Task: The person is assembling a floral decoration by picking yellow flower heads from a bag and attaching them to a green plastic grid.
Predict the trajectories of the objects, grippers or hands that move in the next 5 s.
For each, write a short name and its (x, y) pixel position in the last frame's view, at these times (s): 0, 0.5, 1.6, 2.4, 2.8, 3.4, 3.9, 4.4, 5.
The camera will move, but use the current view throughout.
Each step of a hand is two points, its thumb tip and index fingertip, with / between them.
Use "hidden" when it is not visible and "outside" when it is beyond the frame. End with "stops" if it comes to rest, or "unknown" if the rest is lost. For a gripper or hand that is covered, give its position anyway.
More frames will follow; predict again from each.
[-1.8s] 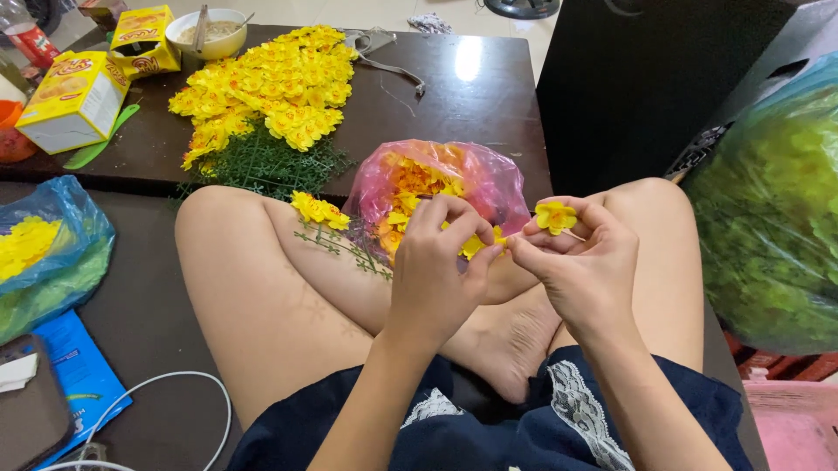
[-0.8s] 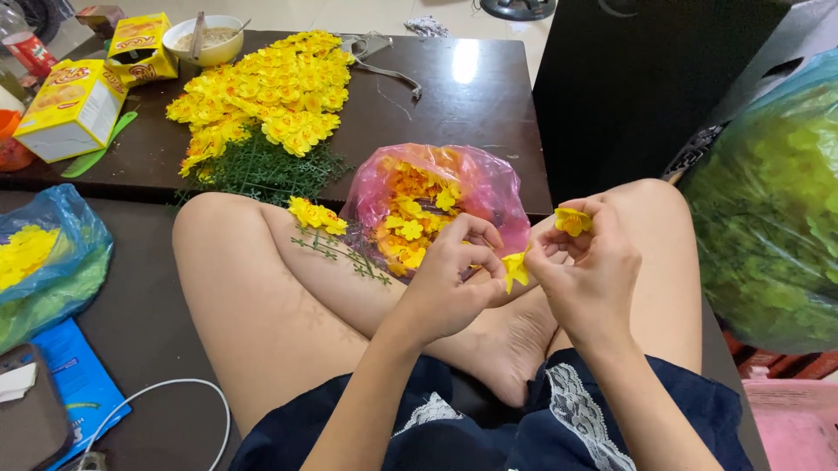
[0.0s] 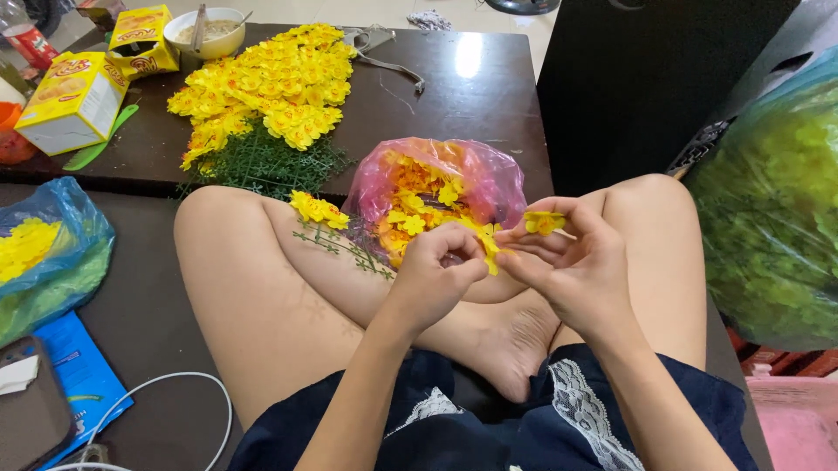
yellow layered flower head: (543, 222) (540, 230) (541, 246) (566, 240) (502, 261) (478, 263) (486, 260) (496, 257) (561, 245)
yellow fabric petal layer: (488, 247) (490, 242) (498, 256) (519, 277) (519, 277) (519, 277) (519, 277) (523, 277) (527, 277)
yellow fabric petal layer: hidden hidden hidden (460, 252) (458, 254) (474, 253) (484, 258) hidden hidden
left hand: (479, 268)/(481, 269) (498, 258)/(483, 246) (488, 262)/(490, 258) (457, 266)/(467, 244) (459, 251)/(461, 250) (467, 246)/(465, 237) (474, 251)/(479, 239) (475, 266)/(482, 237) (500, 288)/(526, 275)
right hand: (494, 260)/(531, 206) (503, 257)/(532, 214) (506, 263)/(525, 235) (533, 251)/(557, 229) (489, 272)/(490, 249) (471, 280)/(481, 257) (477, 270)/(489, 253) (475, 270)/(486, 243) (554, 244)/(564, 228)

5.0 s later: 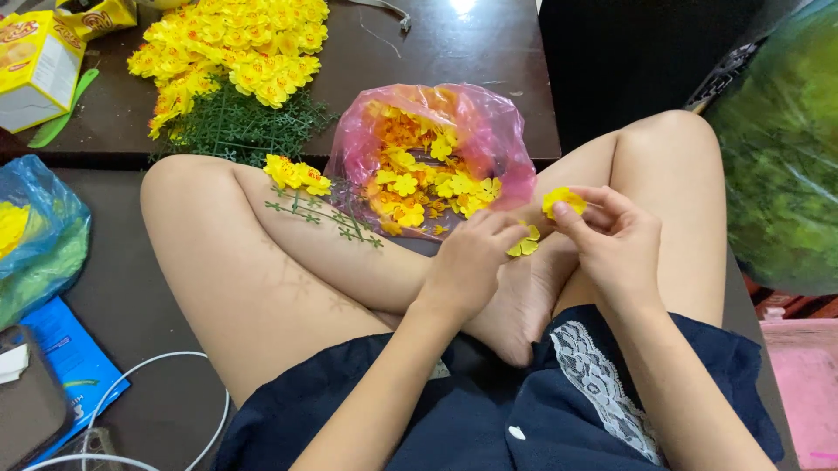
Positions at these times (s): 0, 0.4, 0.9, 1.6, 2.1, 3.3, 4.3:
green plastic grid with yellow flowers: (309, 194) (309, 194) (309, 194) (309, 194) (309, 194) (311, 196) (466, 316)
yellow layered flower head: (563, 203) (537, 210) (503, 225) (506, 216) (504, 215) (515, 208) (493, 228)
yellow fabric petal layer: (524, 242) (492, 214) (496, 219) (501, 215) (501, 214) hidden hidden
left hand: (498, 253)/(526, 238) (493, 215)/(492, 213) (486, 206)/(490, 202) (492, 210)/(498, 204) (489, 214)/(491, 204) (277, 191)/(272, 190) (446, 270)/(443, 256)
right hand: (555, 202)/(567, 183) (522, 222)/(539, 194) (489, 243)/(502, 220) (495, 235)/(513, 212) (493, 228)/(514, 210) (505, 214)/(517, 195) (485, 234)/(492, 211)

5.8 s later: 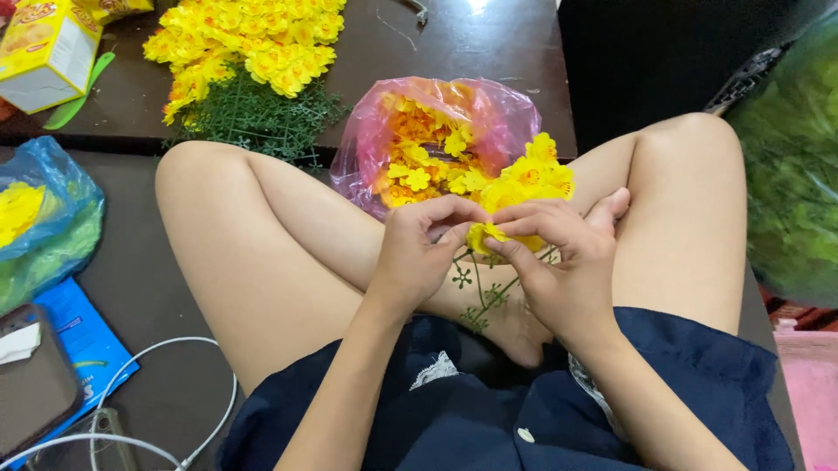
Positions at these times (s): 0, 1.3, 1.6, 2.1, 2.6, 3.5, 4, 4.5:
green plastic grid with yellow flowers: (513, 235) (524, 214) (530, 325) (514, 339) stops
yellow layered flower head: (486, 238) (500, 166) hidden hidden hidden hidden hidden hidden
left hand: (469, 227)/(483, 221) (469, 211)/(481, 224) (476, 250)/(457, 284) (434, 223)/(411, 230) (435, 222)/(419, 238) (404, 148)/(403, 141) (409, 147)/(402, 140) (411, 142)/(410, 140)
right hand: (481, 239)/(489, 241) (533, 182)/(550, 175) (624, 171)/(615, 174) (525, 199)/(526, 204) (457, 198)/(447, 192) (473, 185)/(460, 175) (458, 183)/(461, 185) (446, 184)/(454, 183)

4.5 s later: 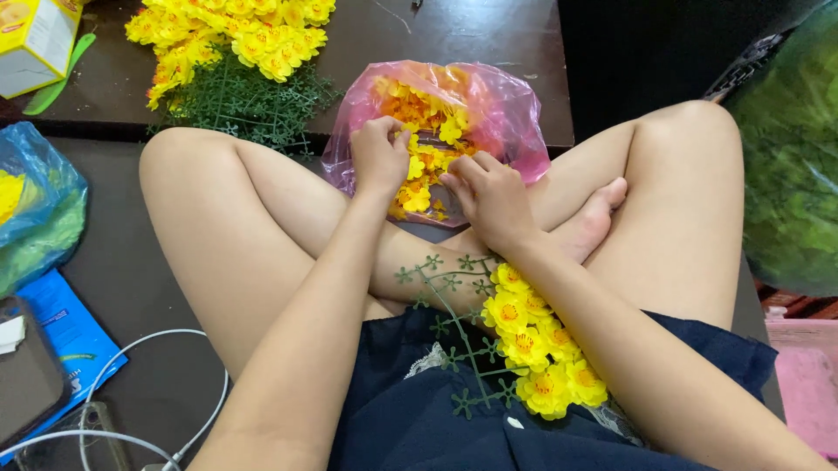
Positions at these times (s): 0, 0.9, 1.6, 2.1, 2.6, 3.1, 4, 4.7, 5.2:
small yellow flower head: hidden hidden (473, 166) (464, 210) (478, 207) stops
left hand: (407, 134)/(406, 131) (410, 153)/(405, 139) (418, 152)/(424, 140) (448, 200)/(460, 189) (471, 220)/(471, 210) (466, 193)/(466, 205) (465, 197)/(468, 199) (469, 204)/(467, 203) (474, 211)/(470, 209)
right hand: (443, 177)/(451, 177) (448, 185)/(442, 180) (471, 168)/(473, 151) (468, 214)/(469, 204) (488, 200)/(481, 191) (486, 215)/(473, 193) (478, 216)/(472, 191) (488, 213)/(474, 191) (486, 207)/(484, 198)

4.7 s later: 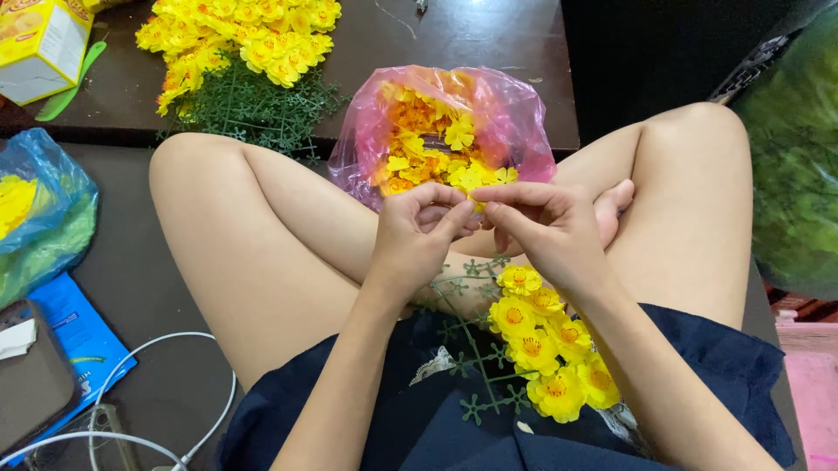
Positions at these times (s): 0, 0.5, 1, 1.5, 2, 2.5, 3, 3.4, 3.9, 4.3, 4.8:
small yellow flower head: (477, 204) (479, 206) (526, 179) (500, 192) (487, 190) (492, 191) (522, 187) (551, 184) (549, 183) (548, 188) (502, 192)
yellow fabric petal layer: hidden hidden (428, 200) (486, 190) (482, 187) (489, 189) hidden hidden hidden hidden hidden
left hand: (471, 203)/(470, 202) (476, 210)/(473, 208) (440, 196)/(440, 192) (488, 188)/(482, 185) (473, 183)/(474, 171) (479, 190)/(488, 182) (485, 190)/(482, 171) (464, 181)/(469, 161) (463, 167)/(472, 155) (499, 177)/(498, 171) (482, 173)/(475, 170)
right hand: (491, 212)/(476, 191) (488, 206)/(486, 197) (542, 175)/(540, 174) (521, 184)/(515, 178) (484, 205)/(492, 193) (489, 205)/(502, 193) (514, 192)/(512, 172) (558, 179)/(544, 165) (551, 183)/(541, 168) (546, 185)/(534, 171) (492, 204)/(502, 182)

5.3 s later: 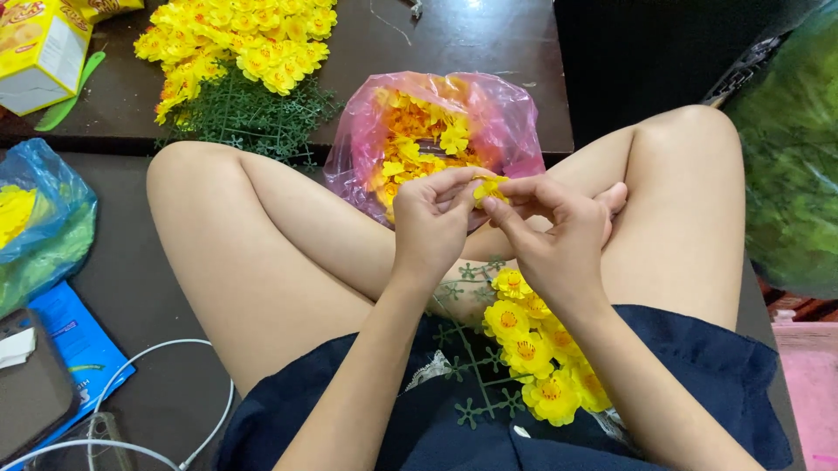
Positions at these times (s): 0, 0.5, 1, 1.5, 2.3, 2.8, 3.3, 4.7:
small yellow flower head: (491, 191) (503, 185) (499, 163) (518, 137) (526, 172) (517, 169) stops
left hand: (474, 183)/(484, 170) (477, 186)/(487, 167) (408, 210)/(406, 210) (447, 234)/(439, 241) (493, 193)/(485, 190) (493, 183)/(487, 186) (395, 129)/(409, 155) (379, 145)/(417, 155)
right hand: (487, 204)/(498, 185) (490, 194)/(520, 154) (496, 162)/(499, 148) (519, 127)/(520, 125) (523, 157)/(521, 161) (517, 157)/(516, 161) (519, 158)/(516, 160) (514, 163)/(511, 166)

